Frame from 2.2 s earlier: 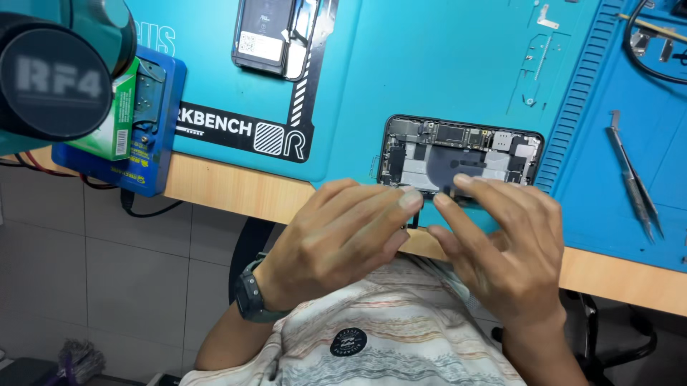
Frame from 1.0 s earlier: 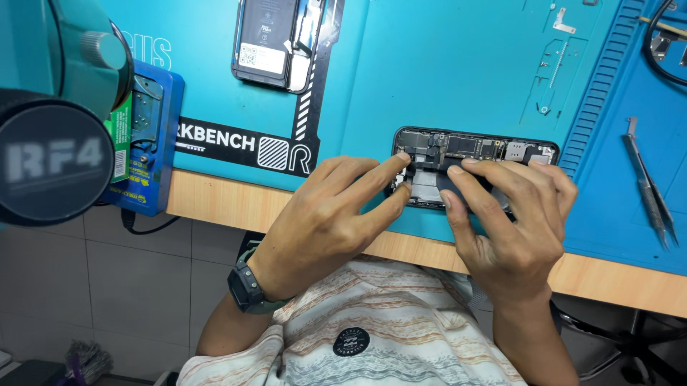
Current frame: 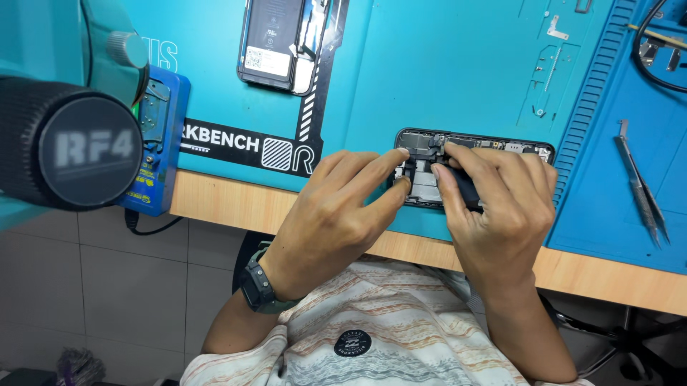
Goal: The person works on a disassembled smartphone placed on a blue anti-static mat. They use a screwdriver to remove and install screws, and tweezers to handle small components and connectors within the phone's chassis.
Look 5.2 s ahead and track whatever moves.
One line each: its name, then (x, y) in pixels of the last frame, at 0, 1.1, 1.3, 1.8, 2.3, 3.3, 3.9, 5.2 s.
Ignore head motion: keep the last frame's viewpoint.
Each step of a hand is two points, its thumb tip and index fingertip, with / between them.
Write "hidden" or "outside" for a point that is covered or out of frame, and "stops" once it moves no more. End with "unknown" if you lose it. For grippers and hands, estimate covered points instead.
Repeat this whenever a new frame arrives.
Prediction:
left hand: (391, 181)/(399, 187) (394, 175)/(399, 186) (394, 177)/(400, 186) (393, 177)/(401, 187) (391, 175)/(397, 191) (395, 173)/(403, 173) (392, 171)/(403, 173) (383, 171)/(396, 168)
right hand: (439, 157)/(449, 147) (446, 156)/(454, 165) (448, 158)/(457, 163) (451, 160)/(451, 175) (453, 161)/(454, 174) (446, 158)/(454, 161) (441, 159)/(452, 159) (409, 188)/(403, 186)

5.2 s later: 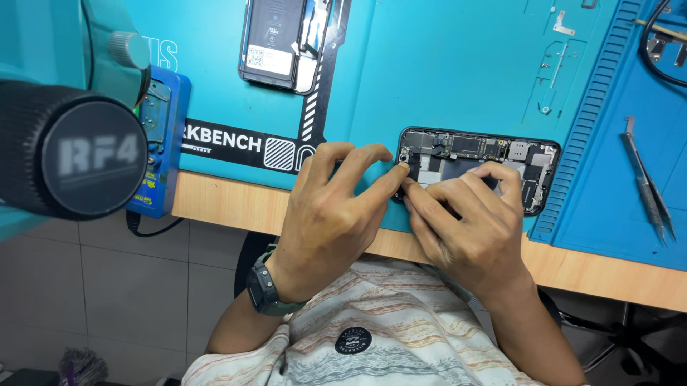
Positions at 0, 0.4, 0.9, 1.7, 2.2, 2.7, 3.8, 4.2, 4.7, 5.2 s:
left hand: (386, 171)/(399, 167) (396, 170)/(424, 171) (432, 148)/(445, 145) (420, 146)/(439, 142) (422, 147)/(443, 142) (427, 161)/(428, 159) (432, 162)/(430, 159) (430, 166)/(431, 159) (419, 162)/(426, 160) (435, 156)/(456, 150)
right hand: (412, 187)/(406, 185) (464, 181)/(458, 177) (470, 174)/(466, 171) (462, 166)/(443, 147) (443, 171)/(450, 151) (463, 187)/(456, 167) (464, 177)/(453, 161) (446, 176)/(453, 161) (469, 181)/(468, 164) (457, 182)/(458, 166)

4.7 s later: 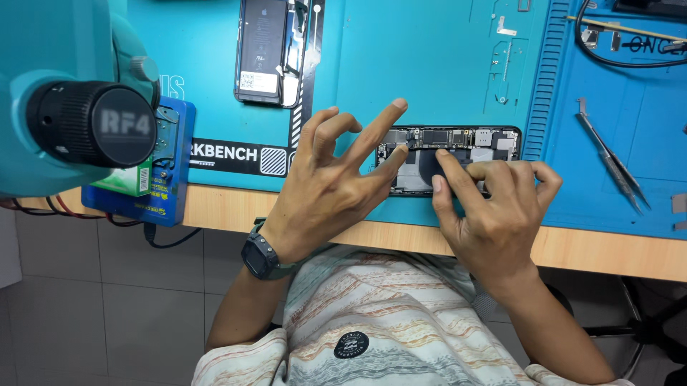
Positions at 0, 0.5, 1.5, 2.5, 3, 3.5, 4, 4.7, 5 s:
left hand: (393, 155)/(398, 151) (405, 147)/(421, 139) (398, 148)/(405, 150) (411, 157)/(406, 138) (407, 151)/(408, 136) (404, 152)/(409, 137) (404, 152)/(411, 134) (413, 152)/(419, 136) (407, 157)/(416, 141)
right hand: (443, 170)/(439, 154) (433, 172)/(430, 156) (448, 163)/(427, 145) (439, 167)/(436, 148) (441, 159)/(426, 141) (422, 169)/(425, 138) (458, 175)/(458, 152) (468, 161)/(469, 150) (472, 166)/(473, 156)

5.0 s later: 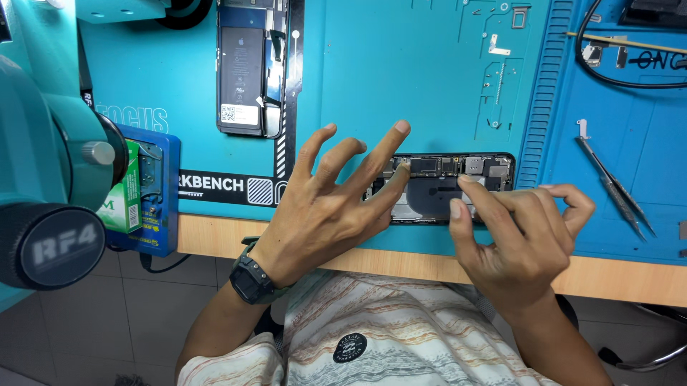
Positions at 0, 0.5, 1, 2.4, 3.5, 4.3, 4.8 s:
left hand: (393, 187)/(400, 172) (385, 188)/(397, 172) (386, 187)/(400, 169) (385, 177)/(397, 163) (358, 189)/(373, 161) (402, 196)/(411, 174) (386, 185)/(401, 171)
right hand: (459, 197)/(462, 184) (514, 217)/(511, 210) (508, 213)/(505, 206) (497, 211)/(497, 203) (511, 204)/(519, 208) (494, 216)/(497, 209) (488, 214)/(493, 206)

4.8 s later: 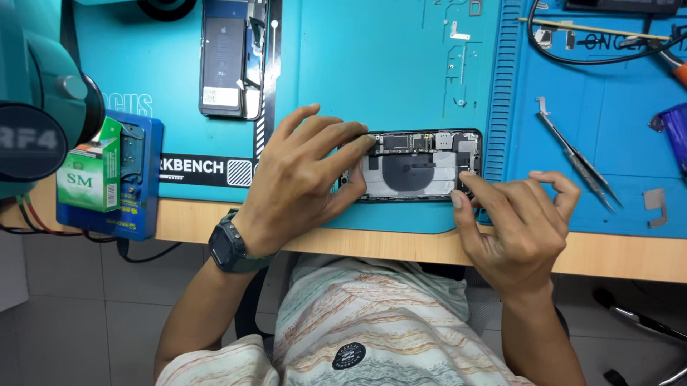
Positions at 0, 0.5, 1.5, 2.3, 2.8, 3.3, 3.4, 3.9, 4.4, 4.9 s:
left hand: (359, 158)/(372, 142) (369, 163)/(377, 143) (360, 170)/(378, 143) (371, 127)/(373, 135) (384, 129)/(379, 129) (392, 128)/(386, 126) (403, 127)/(382, 127) (377, 27)/(360, 17) (337, 28)/(326, 24) (335, 36)/(323, 36)
right hand: (458, 187)/(463, 181) (449, 192)/(453, 183) (447, 197)/(457, 183) (452, 190)/(458, 182) (450, 190)/(457, 184) (449, 191)/(454, 183) (451, 191)/(458, 184) (505, 214)/(496, 201) unknown

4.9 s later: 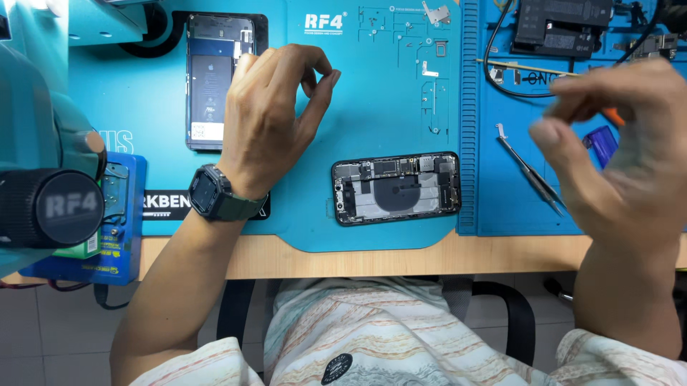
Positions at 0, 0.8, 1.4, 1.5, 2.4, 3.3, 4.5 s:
tiny screw: hidden hidden (400, 139) (397, 138) (385, 120) (384, 112) (353, 113)
left hand: (333, 75)/(324, 75) (368, 105)/(353, 96) (394, 143)/(399, 146) (391, 146)/(396, 144) (372, 118)/(391, 124) (370, 113)/(387, 119) (346, 112)/(336, 85)
right hand: (528, 137)/(555, 99) (433, 90)/(438, 98) (405, 135)/(412, 132) (405, 135)/(412, 133) (416, 129)/(433, 125) (433, 116)/(446, 115) outside

